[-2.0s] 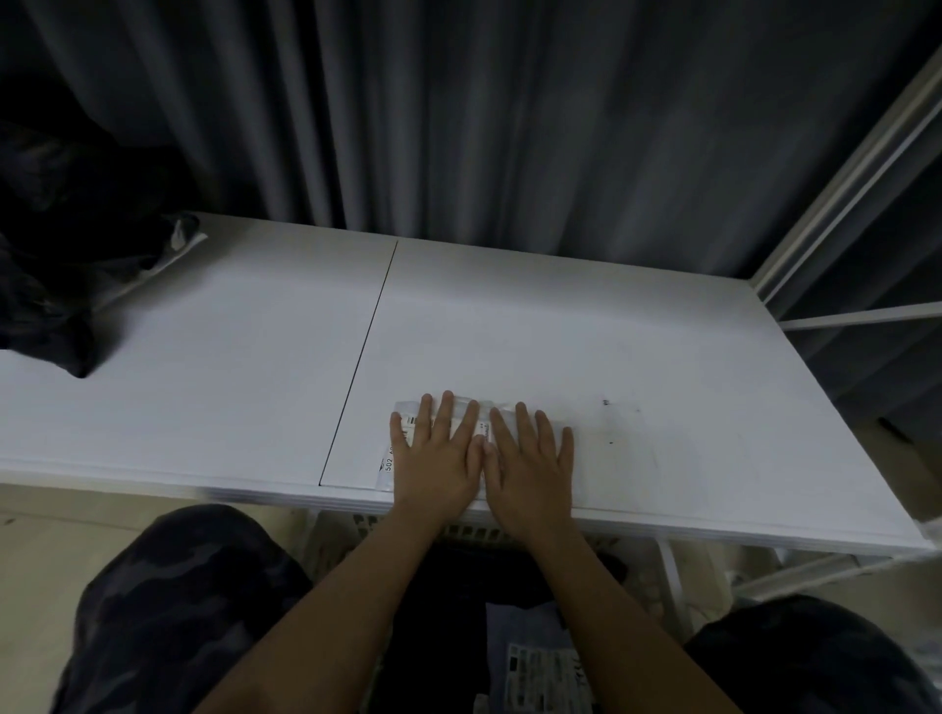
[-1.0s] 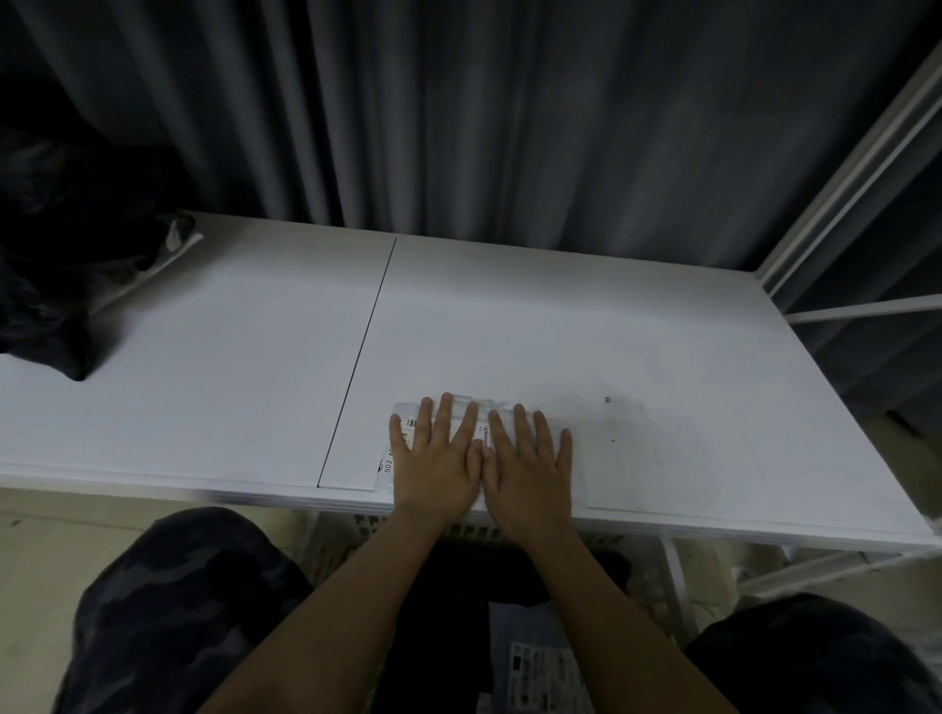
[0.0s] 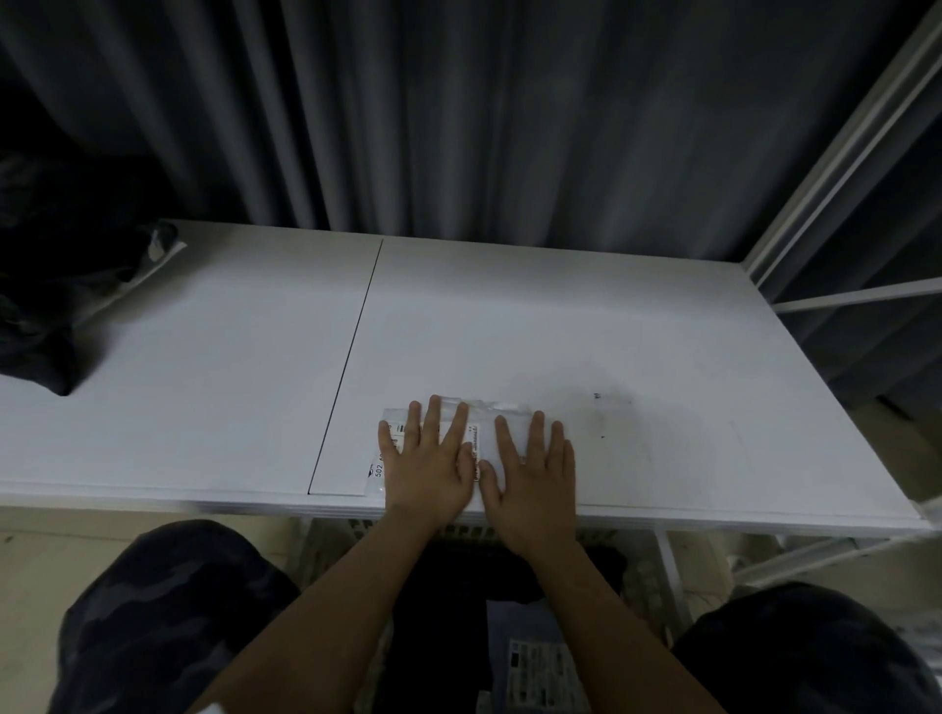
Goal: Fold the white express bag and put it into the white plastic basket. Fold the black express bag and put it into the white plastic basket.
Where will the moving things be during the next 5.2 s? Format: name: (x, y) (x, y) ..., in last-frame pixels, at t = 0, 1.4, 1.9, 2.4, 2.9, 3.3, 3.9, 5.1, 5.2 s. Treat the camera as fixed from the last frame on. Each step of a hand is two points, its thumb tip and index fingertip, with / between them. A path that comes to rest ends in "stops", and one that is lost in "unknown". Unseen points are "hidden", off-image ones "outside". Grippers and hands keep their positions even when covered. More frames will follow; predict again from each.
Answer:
long white express bag: (477, 452) (584, 442) (534, 432) (536, 418) (523, 388) (455, 400) (464, 389) hidden hidden
small white express bag: hidden (472, 436) (446, 427) (451, 421) (451, 419) (421, 403) (428, 394) hidden hidden
large black express bag: (71, 213) (71, 213) (71, 213) (71, 213) (71, 213) (71, 213) (71, 213) (47, 182) (54, 169)
left hand: (469, 446)/(460, 397) (470, 461)/(450, 427) (449, 470)/(434, 429) (454, 460)/(452, 419) (444, 462)/(438, 415) (419, 445)/(421, 403) (424, 429)/(430, 400) outside outside
right hand: (485, 455)/(505, 420) (611, 471)/(621, 465) (550, 453)/(593, 418) (503, 447)/(513, 408) (496, 417)/(533, 369) (424, 433)/(449, 393) (434, 418)/(455, 384) (13, 217)/(17, 209) outside

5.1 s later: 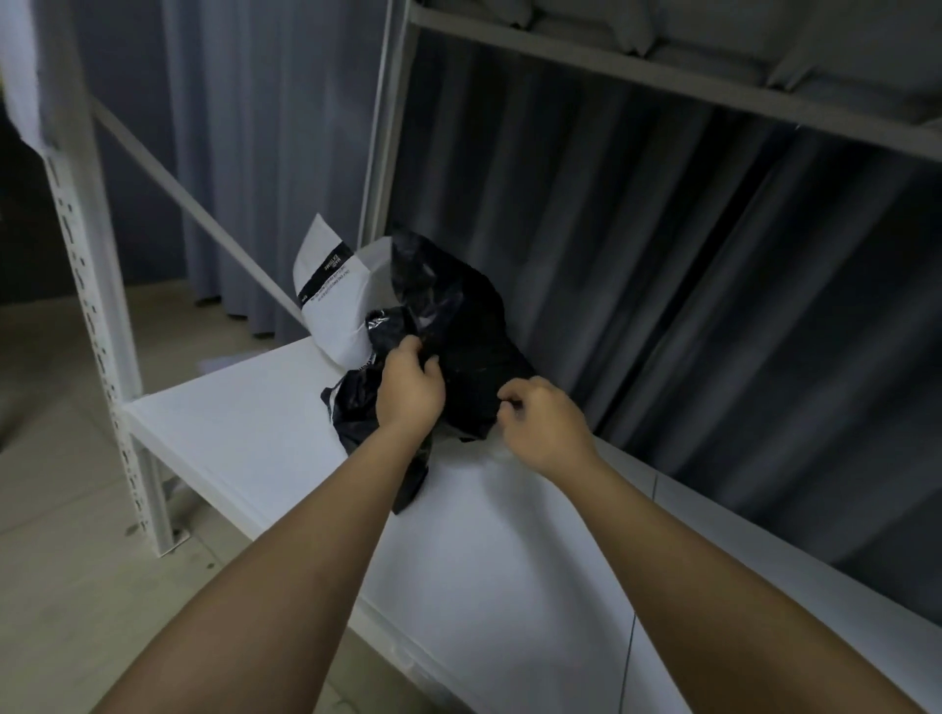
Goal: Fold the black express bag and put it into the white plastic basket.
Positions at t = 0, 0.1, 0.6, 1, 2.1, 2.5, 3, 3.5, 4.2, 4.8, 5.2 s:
large black express bag: (453, 336) (472, 333) (770, 473) outside outside outside outside outside outside outside outside
left hand: (428, 353)/(426, 359) (443, 346)/(447, 348) (704, 449)/(739, 465) outside outside outside outside outside outside/(786, 672) outside/(769, 677) outside
right hand: (506, 398)/(499, 387) (511, 389)/(517, 361) (787, 480)/(808, 437) outside outside outside outside outside outside outside outside

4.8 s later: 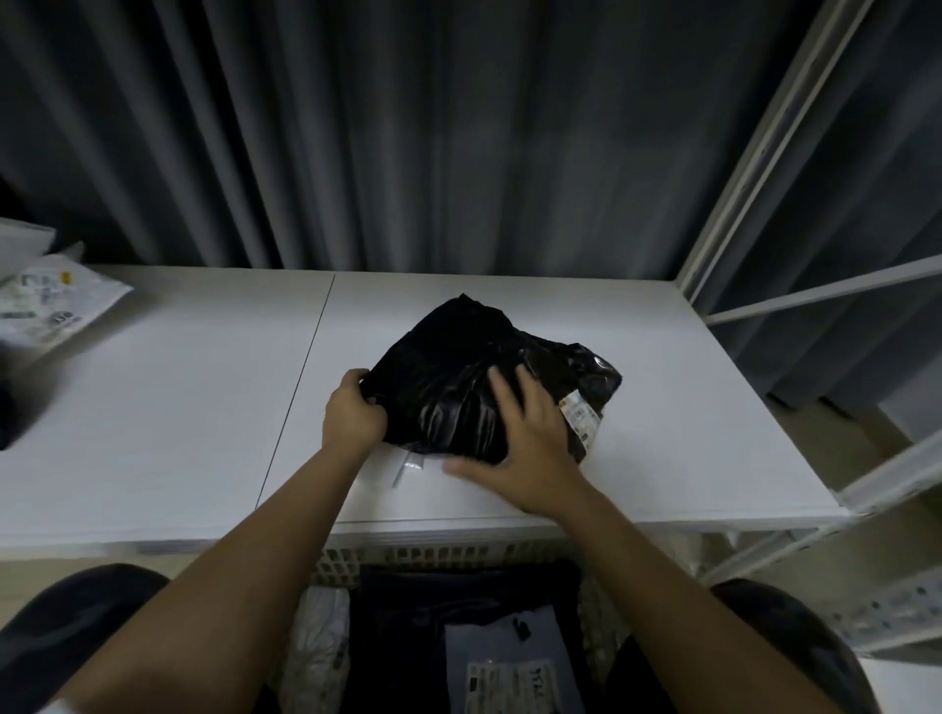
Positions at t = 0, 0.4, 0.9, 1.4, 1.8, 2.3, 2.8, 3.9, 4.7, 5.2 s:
large black express bag: (478, 386) (474, 393) (492, 422) (496, 421) (493, 424) (491, 426) (498, 415) (524, 439) (519, 464) (517, 465)
left hand: (364, 402)/(367, 374) (359, 402)/(363, 390) (455, 389)/(441, 351) (489, 396)/(487, 356) (481, 413)/(475, 373) (480, 418)/(472, 381) (483, 414)/(473, 378) (498, 480)/(478, 427) (500, 411)/(484, 361) (506, 421)/(481, 375)
right hand: (445, 463)/(491, 364) (577, 515)/(543, 421) (540, 429)/(542, 383) (489, 414)/(513, 365) (484, 424)/(509, 376) (483, 431)/(507, 389) (493, 420)/(523, 391) (534, 493)/(561, 439) (498, 396)/(496, 359) (545, 396)/(571, 363)

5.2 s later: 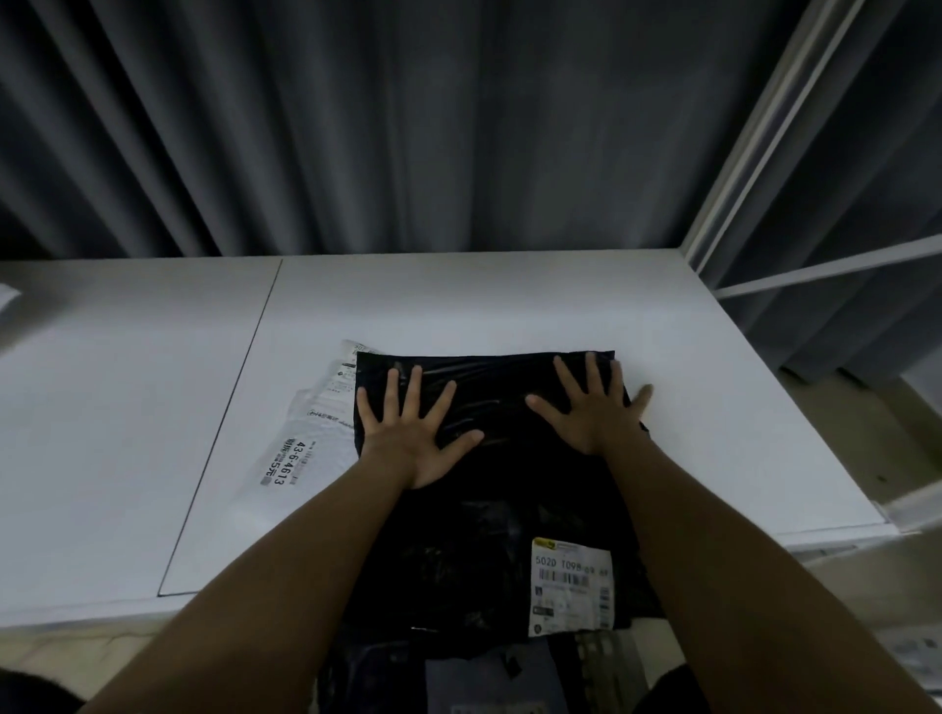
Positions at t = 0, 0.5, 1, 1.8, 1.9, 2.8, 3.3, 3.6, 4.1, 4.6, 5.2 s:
long white express bag: (312, 434) (312, 434) (258, 459) (260, 466) (260, 466) (260, 466) (260, 466) (276, 449) (313, 448) (297, 459) (292, 402)
small white express bag: hidden hidden (289, 491) (289, 491) (289, 491) (289, 491) (289, 491) (289, 491) (312, 497) (295, 514) (249, 538)
large black express bag: (497, 486) (512, 488) (515, 476) (493, 465) (495, 462) (488, 452) (491, 463) (503, 453) (532, 421) (534, 425) (450, 514)
left hand: (481, 435)/(452, 378) (400, 390)/(381, 355) (349, 447)/(325, 406) (455, 528)/(435, 461) (461, 517)/(433, 454) (467, 534)/(448, 408) (440, 464)/(399, 409) (270, 450)/(224, 434) (320, 473)/(248, 434) (297, 483)/(275, 469) (256, 443)/(280, 396)
right hand: (529, 401)/(559, 357) (436, 515)/(454, 434) (431, 510)/(452, 436) (487, 526)/(519, 466) (493, 477)/(524, 431) (534, 417)/(555, 372) (477, 526)/(498, 451) (427, 560)/(416, 487) (470, 519)/(467, 464) (477, 529)/(465, 469) (427, 509)/(429, 447)

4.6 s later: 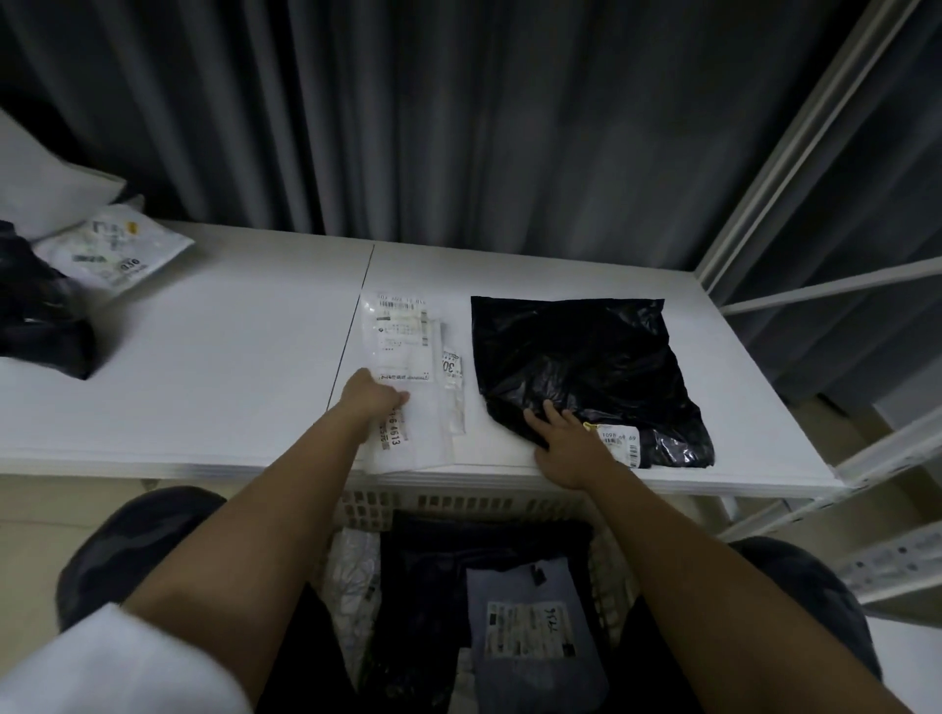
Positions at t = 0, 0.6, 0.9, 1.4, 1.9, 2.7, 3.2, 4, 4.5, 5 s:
long white express bag: (405, 383) (447, 323) (518, 355) (502, 401) (500, 402) (507, 403) (516, 505) (505, 624) (506, 610) (502, 613)
small white express bag: (452, 386) (509, 332) (569, 357) (548, 426) (545, 422) (549, 427) (561, 549) (545, 649) stops
large black express bag: (581, 378) (532, 416) (517, 413) (510, 413) (508, 410) (517, 417) (522, 513) (500, 634) (496, 611) (492, 609)
left hand: (409, 397)/(387, 389) (427, 342)/(436, 318) (500, 375)/(489, 342) (489, 443)/(492, 353) (488, 444)/(488, 363) (475, 407)/(390, 373) (494, 516)/(466, 472) (470, 659)/(412, 582) (504, 687)/(501, 573) (500, 692)/(494, 584)
right hand: (535, 446)/(526, 407) (525, 403)/(523, 368) (544, 382)/(580, 346) (513, 441)/(517, 353) (512, 438)/(513, 360) (541, 404)/(609, 402) (541, 508)/(581, 469) (540, 647)/(567, 570) (528, 684)/(521, 568) (528, 689)/(518, 580)

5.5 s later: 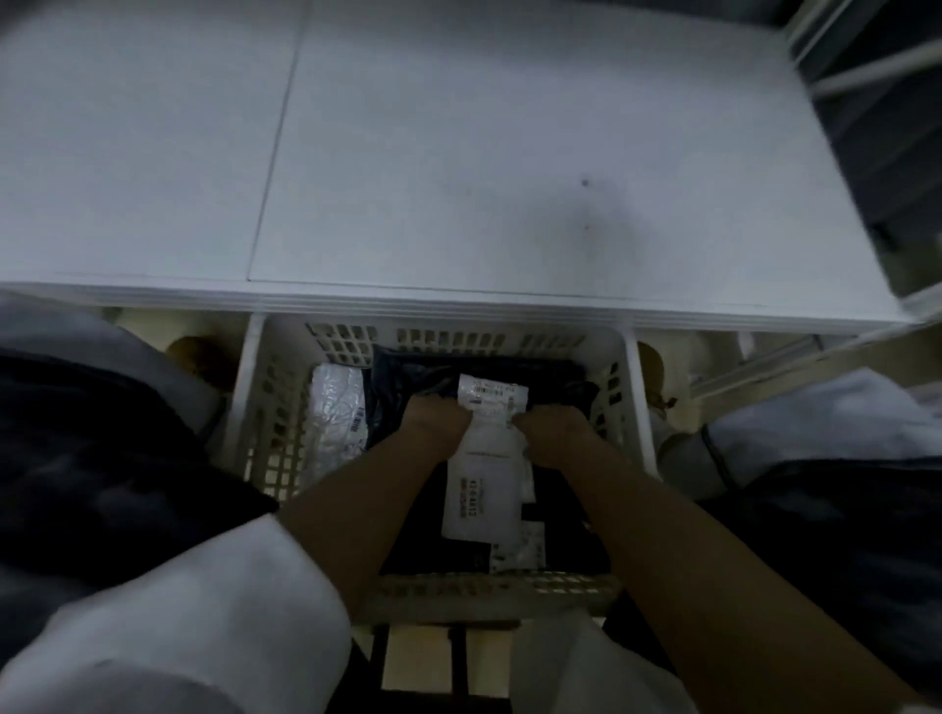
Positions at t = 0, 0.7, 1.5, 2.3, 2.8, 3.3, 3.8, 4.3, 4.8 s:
small black express bag: outside outside outside outside outside (458, 125) (451, 205) (443, 202) (441, 216)
left hand: (452, 426)/(450, 423) (68, 252)/(97, 251) outside outside outside outside (460, 158)/(445, 81) (450, 171)/(434, 114) (423, 183)/(353, 148)
right hand: (526, 440)/(527, 428) (198, 254)/(220, 245) outside outside outside (591, 30)/(579, 50) (553, 151)/(547, 168) (470, 168)/(474, 114) (463, 194)/(493, 145)

